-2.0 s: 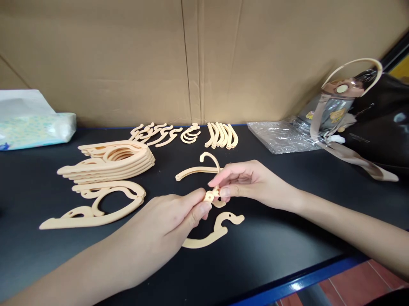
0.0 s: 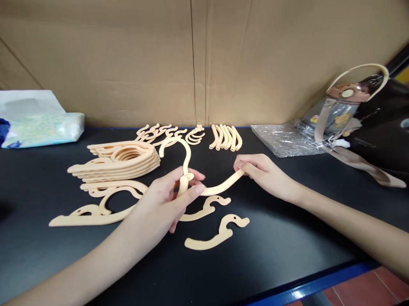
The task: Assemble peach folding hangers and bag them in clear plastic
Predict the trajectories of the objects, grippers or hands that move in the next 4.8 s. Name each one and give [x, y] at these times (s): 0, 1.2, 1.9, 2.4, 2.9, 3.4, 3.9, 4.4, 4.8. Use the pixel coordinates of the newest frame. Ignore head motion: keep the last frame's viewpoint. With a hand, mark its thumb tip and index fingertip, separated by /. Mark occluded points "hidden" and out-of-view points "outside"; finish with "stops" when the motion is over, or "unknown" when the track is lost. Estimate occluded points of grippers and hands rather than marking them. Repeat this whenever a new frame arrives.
peach hanger hook: [185, 144] [211, 167] [209, 161] [207, 152] [217, 131] [208, 149] [214, 145] stops
peach curved hanger arm: [181, 190] [176, 231] [181, 229] [183, 217] [199, 176] [194, 187] [200, 175] [209, 176] [205, 176]
peach curved hanger arm: [224, 185] [227, 194] [226, 196] [226, 193] [236, 161] [234, 169] [238, 166] [239, 167] [243, 165]
peach swan-shaped hanger clip: [206, 209] [206, 209] [206, 209] [206, 209] [206, 209] [206, 209] [206, 209] [206, 209] [213, 215]
left hand: [209, 184]/[202, 181] [211, 182]/[224, 188] [214, 189]/[226, 192] [211, 180]/[218, 173] [195, 180]/[195, 182] [191, 189]/[186, 196] [189, 185]/[194, 172] [210, 207]/[203, 205] [215, 219]/[207, 219]
right hand: [238, 162]/[245, 176] [225, 203]/[223, 194] [228, 206]/[220, 195] [224, 203]/[219, 200] [236, 168]/[234, 172] [232, 172]/[233, 174] [234, 166]/[234, 169] [239, 167]/[235, 168] [228, 211]/[228, 210]

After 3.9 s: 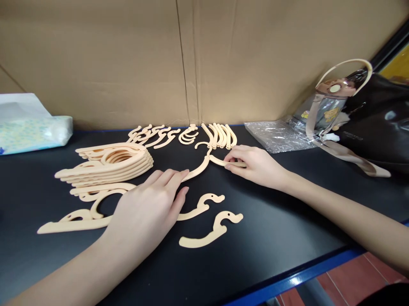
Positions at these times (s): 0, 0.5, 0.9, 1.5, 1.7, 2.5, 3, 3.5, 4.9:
peach hanger hook: [206, 144] [208, 144] [208, 144] [208, 144] [208, 144] hidden hidden hidden [212, 154]
peach curved hanger arm: [192, 174] [201, 175] [197, 176] [197, 176] [196, 175] [190, 193] [188, 194] [186, 192] [194, 203]
peach curved hanger arm: [230, 164] [232, 165] [235, 163] [235, 163] [236, 161] [240, 156] [240, 156] [238, 157] [231, 159]
peach swan-shaped hanger clip: [200, 207] [200, 207] [206, 214] [204, 207] [173, 185] [148, 194] [154, 201] [155, 201] [180, 191]
left hand: [181, 185]/[187, 172] [203, 206]/[197, 204] [208, 217]/[201, 218] [205, 204]/[200, 204] [173, 185]/[167, 199] [169, 203]/[137, 208] [168, 203]/[147, 213] [167, 200]/[141, 217] [155, 202]/[187, 194]
right hand: [227, 164]/[227, 167] [232, 165]/[229, 166] [222, 208]/[222, 208] [211, 198]/[215, 205] [208, 181]/[201, 174] [213, 186]/[206, 185] [212, 190]/[204, 187] [211, 189]/[204, 188] [213, 205]/[213, 173]

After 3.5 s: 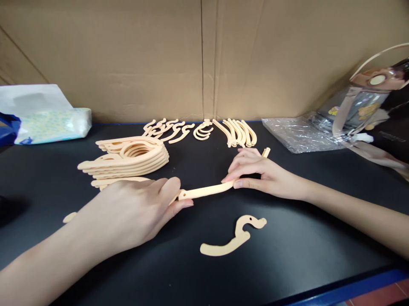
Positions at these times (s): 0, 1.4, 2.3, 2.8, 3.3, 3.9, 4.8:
peach hanger hook: hidden [234, 151] [234, 162] [221, 169] [217, 168] [211, 185] [217, 175]
peach curved hanger arm: [208, 190] [216, 203] [220, 193] [204, 180] [199, 174] [198, 171] [204, 170]
peach curved hanger arm: [264, 155] [254, 156] [253, 179] [232, 190] [233, 186] [214, 200] [238, 200]
peach swan-shaped hanger clip: [175, 197] [200, 188] [202, 168] [203, 160] [202, 159] [207, 171] [216, 168]
peach swan-shaped hanger clip: [239, 238] [239, 238] [239, 238] [239, 238] [268, 247] [255, 199] [281, 192]
left hand: [188, 197]/[161, 213] [175, 198]/[208, 193] [191, 187]/[212, 191] [206, 181]/[210, 169] [207, 181]/[203, 180] [194, 175]/[205, 173] [234, 203]/[238, 205]
right hand: [232, 188]/[222, 186] [234, 205]/[232, 171] [234, 199]/[244, 177] [233, 224]/[221, 198] [258, 217]/[258, 226] [253, 210]/[253, 205] [265, 203]/[261, 205]

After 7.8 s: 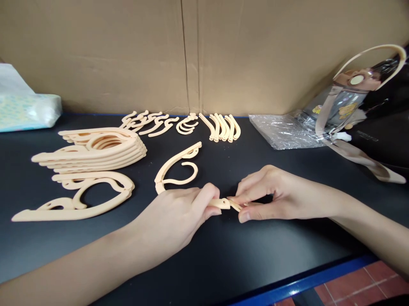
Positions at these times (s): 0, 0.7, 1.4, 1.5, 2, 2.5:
peach hanger hook: [195, 170] [195, 170] [199, 167] [200, 167] [219, 185] [216, 201]
peach curved hanger arm: [173, 159] [173, 160] [185, 153] [185, 153] [196, 200] [230, 198]
peach curved hanger arm: [217, 203] [218, 204] [216, 216] [215, 216] [226, 200] [211, 237]
peach swan-shaped hanger clip: [189, 156] [189, 158] hidden hidden hidden [207, 196]
peach swan-shaped hanger clip: [238, 207] [245, 203] [227, 201] [225, 203] [226, 175] [193, 216]
left hand: [217, 204]/[210, 210] [216, 205]/[214, 209] [194, 176]/[199, 159] [195, 176]/[198, 159] [180, 190]/[208, 173] [199, 228]/[217, 185]
right hand: [241, 223]/[234, 225] [239, 212]/[237, 211] [239, 203]/[229, 211] [235, 228]/[223, 206] [240, 177]/[227, 177] [226, 188]/[217, 191]

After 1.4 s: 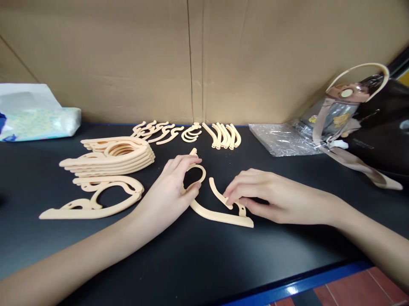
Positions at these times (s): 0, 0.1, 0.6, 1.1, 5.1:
peach hanger hook: [203, 172] [204, 172] [220, 188] [218, 203] [98, 187]
peach curved hanger arm: [190, 159] [190, 159] [199, 202] [231, 201] [108, 177]
peach curved hanger arm: [219, 218] [218, 217] [227, 202] [214, 236] [87, 214]
peach swan-shaped hanger clip: hidden hidden hidden [210, 199] [85, 185]
peach swan-shaped hanger clip: [228, 203] [226, 205] [227, 179] [197, 216] [76, 204]
left hand: [198, 180]/[202, 164] [200, 180]/[202, 164] [186, 192]/[211, 177] [203, 228]/[219, 188] unknown
right hand: [239, 204]/[231, 213] [236, 228]/[225, 208] [240, 181]/[228, 182] [227, 190]/[219, 194] [220, 195]/[212, 195]

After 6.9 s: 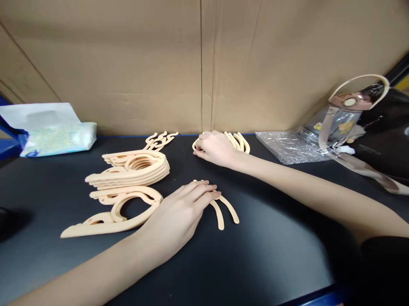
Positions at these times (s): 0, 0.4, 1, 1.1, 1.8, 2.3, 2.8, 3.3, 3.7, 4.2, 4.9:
peach swan-shaped hanger clip: [216, 207] [216, 208] [217, 213] [216, 213] [214, 215] [217, 229] [208, 239] stops
peach swan-shaped hanger clip: [226, 202] [223, 205] [230, 213] [230, 214] [230, 213] [244, 241] [248, 240] stops
peach hanger hook: [196, 150] [200, 153] [222, 213] [222, 213] [222, 213] [222, 213] [222, 213] [222, 213] [250, 244] [253, 178] [245, 161]
peach curved hanger arm: [221, 142] [221, 142] [221, 142] [221, 142] [221, 145] [223, 173] [227, 186] [223, 189] [225, 190] [231, 202] [226, 208]
peach curved hanger arm: [228, 142] [228, 142] [228, 142] [228, 143] [228, 148] [226, 168] [226, 178] [245, 175] stops
left hand: [200, 202]/[220, 195] [204, 204]/[219, 199] [197, 201]/[216, 198] [197, 201]/[217, 197] [198, 205]/[220, 201] [210, 231]/[238, 225] [197, 196]/[209, 184] [200, 191]/[205, 182] [200, 197]/[202, 196] [208, 206]/[217, 202] [201, 204]/[219, 203]
right hand: [196, 150]/[200, 152] [208, 155]/[209, 160] [221, 179]/[225, 177] [223, 151]/[226, 152] [218, 142]/[222, 134] [226, 171]/[223, 155] [235, 178]/[236, 173] [244, 189]/[238, 187] [243, 217]/[239, 216] [252, 183]/[254, 187] [245, 177]/[248, 179]

